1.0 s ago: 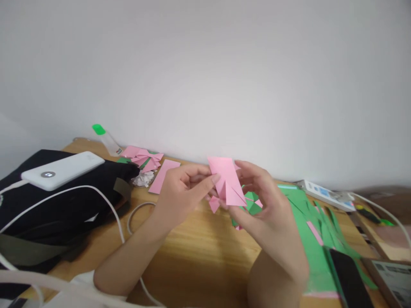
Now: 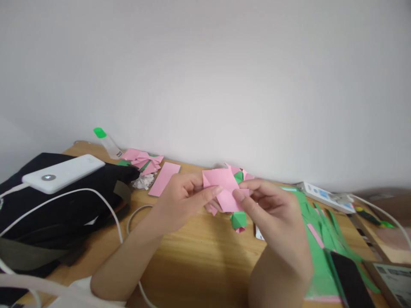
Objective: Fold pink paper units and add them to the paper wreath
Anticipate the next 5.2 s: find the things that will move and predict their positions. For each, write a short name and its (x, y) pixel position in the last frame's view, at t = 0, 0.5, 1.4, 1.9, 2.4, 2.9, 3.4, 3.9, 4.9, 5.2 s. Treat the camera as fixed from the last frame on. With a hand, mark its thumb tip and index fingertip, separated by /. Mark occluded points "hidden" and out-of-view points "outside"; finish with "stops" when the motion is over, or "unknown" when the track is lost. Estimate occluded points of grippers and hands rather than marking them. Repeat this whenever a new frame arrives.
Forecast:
pink folded paper unit: (224, 189) (230, 191) (229, 201) (225, 201) (225, 189) (224, 193) (225, 195) (225, 199) (223, 207) (224, 214)
left hand: (222, 188)/(227, 200) (221, 188)/(233, 190) (226, 202)/(235, 197) (229, 198)/(229, 207) (226, 188)/(227, 197) (232, 198)/(237, 199) (234, 199)/(231, 207) (233, 200)/(233, 210) (223, 192)/(219, 212) (228, 197)/(218, 212)
right hand: (235, 192)/(233, 195) (241, 188)/(238, 186) (241, 189)/(236, 186) (234, 189)/(227, 194) (226, 197)/(228, 206) (227, 197)/(228, 205) (227, 203)/(231, 211) (224, 210)/(229, 214) (217, 210)/(230, 225) (220, 211)/(237, 229)

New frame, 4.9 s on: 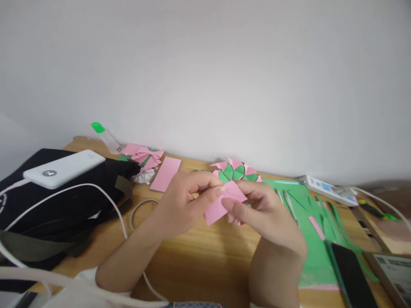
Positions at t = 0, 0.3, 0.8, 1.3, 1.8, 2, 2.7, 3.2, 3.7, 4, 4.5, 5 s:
pink folded paper unit: (225, 201) (225, 208) (227, 213) (235, 198) (235, 198) (235, 193) (229, 207) (230, 202) (228, 211) (226, 207) (231, 191) (231, 179)
left hand: (225, 186)/(220, 206) (229, 191)/(220, 206) (229, 195)/(214, 209) (229, 186)/(227, 202) (227, 188)/(225, 186) (224, 186)/(229, 185) (225, 190)/(223, 184) (227, 195)/(231, 178) (230, 202)/(238, 185) (229, 200)/(232, 189) (225, 189)/(217, 177) (223, 182)/(229, 172)
right hand: (218, 205)/(232, 219) (222, 205)/(239, 223) (230, 207)/(242, 221) (253, 180)/(241, 203) (242, 187)/(234, 207) (242, 182)/(228, 199) (234, 190)/(239, 218) (234, 189)/(243, 218) (232, 188)/(246, 220) (232, 191)/(235, 219) (234, 195)/(233, 213) (230, 187)/(224, 193)

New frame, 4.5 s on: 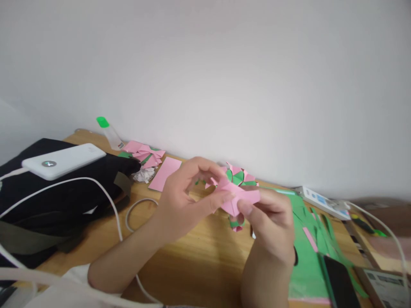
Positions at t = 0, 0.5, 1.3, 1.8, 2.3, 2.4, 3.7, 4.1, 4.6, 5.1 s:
pink folded paper unit: (234, 196) (234, 184) (235, 181) (230, 185) (232, 200) (234, 202) (229, 193) (226, 185) stops
left hand: (228, 193)/(222, 181) (227, 186)/(233, 177) (228, 182)/(235, 174) (224, 183)/(236, 189) (228, 197)/(242, 178) (229, 197)/(241, 181) (228, 191)/(232, 196) (226, 188)/(225, 195) (228, 187)/(227, 190) (225, 190)/(228, 192)
right hand: (237, 200)/(235, 217) (233, 191)/(227, 197) (229, 189)/(226, 210) (228, 192)/(235, 195) (235, 193)/(234, 199) (237, 193)/(235, 200) (238, 191)/(238, 199) (237, 188)/(232, 195) (237, 184)/(231, 194) (229, 189)/(230, 193)

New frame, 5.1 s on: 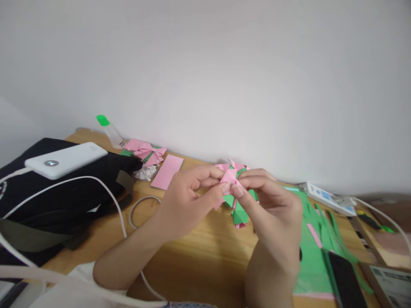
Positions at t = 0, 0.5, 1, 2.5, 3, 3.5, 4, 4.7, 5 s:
pink folded paper unit: (229, 180) (231, 183) (231, 180) (236, 184) (237, 190) (246, 199) (240, 221) (241, 188) (239, 188)
left hand: (229, 187)/(231, 190) (234, 186)/(235, 192) (234, 184)/(233, 185) (238, 186)/(238, 193) (241, 190)/(241, 198) (243, 197)/(240, 203) (242, 218)/(252, 228) (224, 195)/(244, 193) (226, 188)/(242, 188)
right hand: (233, 187)/(234, 190) (241, 181)/(236, 193) (239, 182)/(238, 186) (240, 186)/(235, 181) (240, 187)/(239, 186) (236, 196)/(244, 189) unknown

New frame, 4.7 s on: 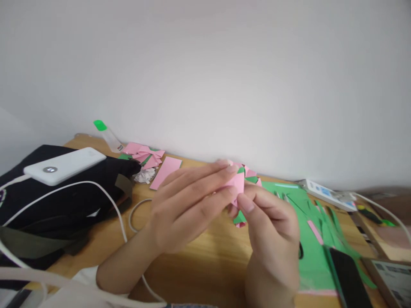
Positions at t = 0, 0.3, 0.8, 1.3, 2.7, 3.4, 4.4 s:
pink folded paper unit: (236, 187) (234, 187) (226, 199) (225, 193) (245, 202) (246, 202) (239, 196)
left hand: (219, 194)/(238, 192) (220, 188)/(235, 187) (223, 195)/(234, 186) (231, 191)/(236, 195) (237, 208)/(244, 219) (235, 208)/(250, 186) (224, 191)/(238, 178)
right hand: (236, 194)/(231, 219) (234, 194)/(233, 219) (222, 206)/(232, 234) (230, 200)/(237, 226) (254, 197)/(248, 196) (257, 190)/(251, 195) (251, 200)/(252, 197)

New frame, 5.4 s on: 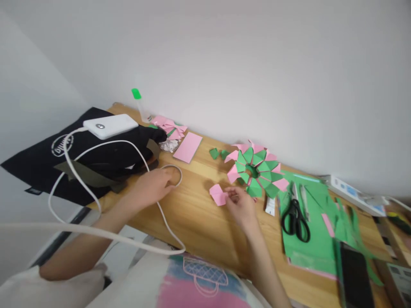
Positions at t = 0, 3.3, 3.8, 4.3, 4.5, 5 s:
thin roll of white tape: (170, 176) (230, 206) (230, 204) (226, 201) (224, 204) (219, 208)
black-handled scissors: (295, 214) (282, 244) (277, 245) (271, 245) (270, 254) (271, 255)
left hand: (176, 182)/(173, 186) (241, 206)/(247, 188) (241, 204)/(248, 187) (240, 202)/(247, 184) (239, 208)/(250, 191) (236, 214)/(248, 198)
right hand: (227, 194)/(223, 192) (280, 278)/(252, 270) unknown

